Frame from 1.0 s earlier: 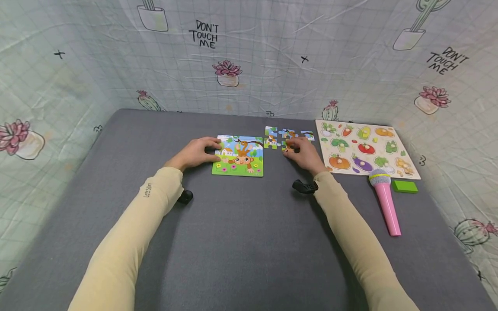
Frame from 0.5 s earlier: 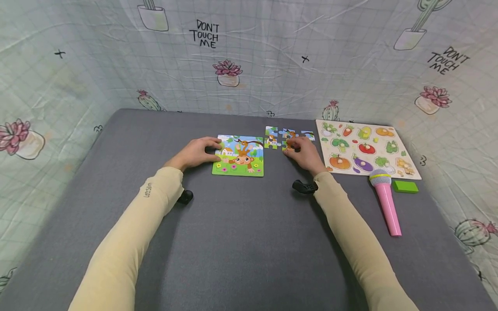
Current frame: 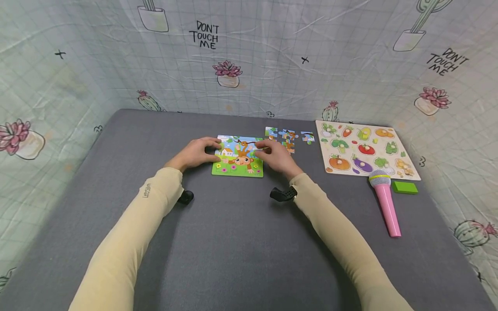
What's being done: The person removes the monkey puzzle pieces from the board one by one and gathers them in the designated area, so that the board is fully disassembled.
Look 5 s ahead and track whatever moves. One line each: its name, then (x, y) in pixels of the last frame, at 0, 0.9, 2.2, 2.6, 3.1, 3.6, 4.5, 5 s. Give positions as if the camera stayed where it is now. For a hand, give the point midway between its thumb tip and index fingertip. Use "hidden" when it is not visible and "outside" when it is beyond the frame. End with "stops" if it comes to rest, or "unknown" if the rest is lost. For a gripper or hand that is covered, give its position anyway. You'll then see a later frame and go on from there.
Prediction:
blue and green jigsaw edge piece: (253, 155) (254, 154) (253, 153) (254, 152) (260, 152) (280, 151) (307, 149) (308, 149)
right hand: (254, 149) (246, 156) (246, 154) (247, 154) (253, 153) (275, 151) (303, 149) (303, 150)

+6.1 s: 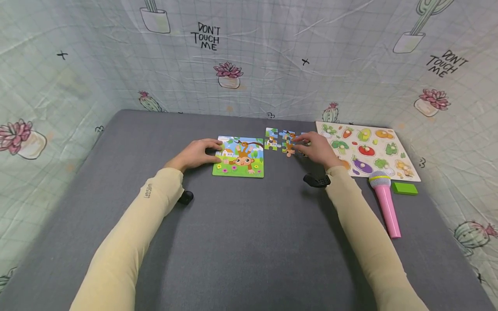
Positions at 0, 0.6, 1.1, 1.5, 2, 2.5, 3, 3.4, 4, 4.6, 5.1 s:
green jigsaw corner piece with yellow flower: (223, 167) (223, 167) (223, 167) (222, 165) (222, 166) (222, 165) (222, 164) (223, 163) (226, 158) (259, 156) (273, 158)
right hand: (293, 145) (229, 160) (221, 166) (219, 167) (219, 166) (219, 166) (219, 165) (219, 167) (228, 157) (261, 153) (272, 156)

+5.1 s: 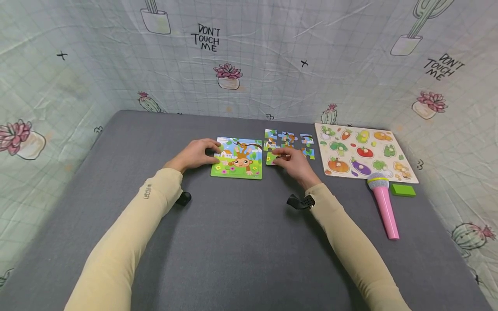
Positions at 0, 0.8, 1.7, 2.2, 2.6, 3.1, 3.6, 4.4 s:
right hand: (271, 157) (269, 158) (268, 161) (267, 160) (245, 158) (236, 163) (233, 168) (233, 167)

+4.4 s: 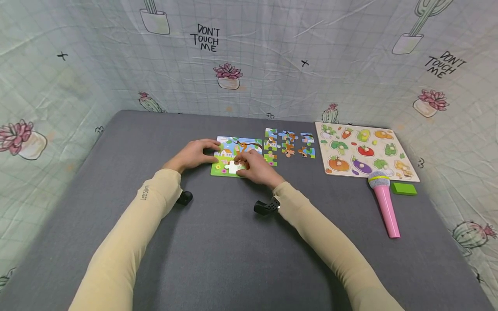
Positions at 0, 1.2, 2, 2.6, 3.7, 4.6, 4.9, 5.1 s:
green jigsaw edge piece with pink flower: (240, 166) (240, 166) (247, 159) (283, 161) (289, 164) stops
right hand: (234, 167) (236, 165) (245, 156) (276, 160) (285, 161) (287, 163) (277, 159) (261, 156)

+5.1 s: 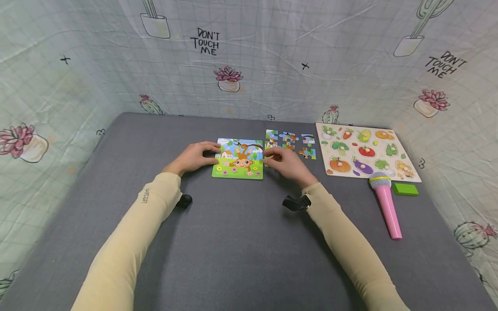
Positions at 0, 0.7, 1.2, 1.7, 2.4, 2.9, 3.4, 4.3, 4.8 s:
green jigsaw corner piece with monkey hand: (254, 170) (254, 170) (254, 170) (254, 170) (254, 169) (254, 168) (254, 167) (263, 166) (298, 162)
right hand: (262, 158) (246, 165) (247, 168) (247, 168) (246, 171) (246, 171) (245, 171) (255, 166) (291, 164)

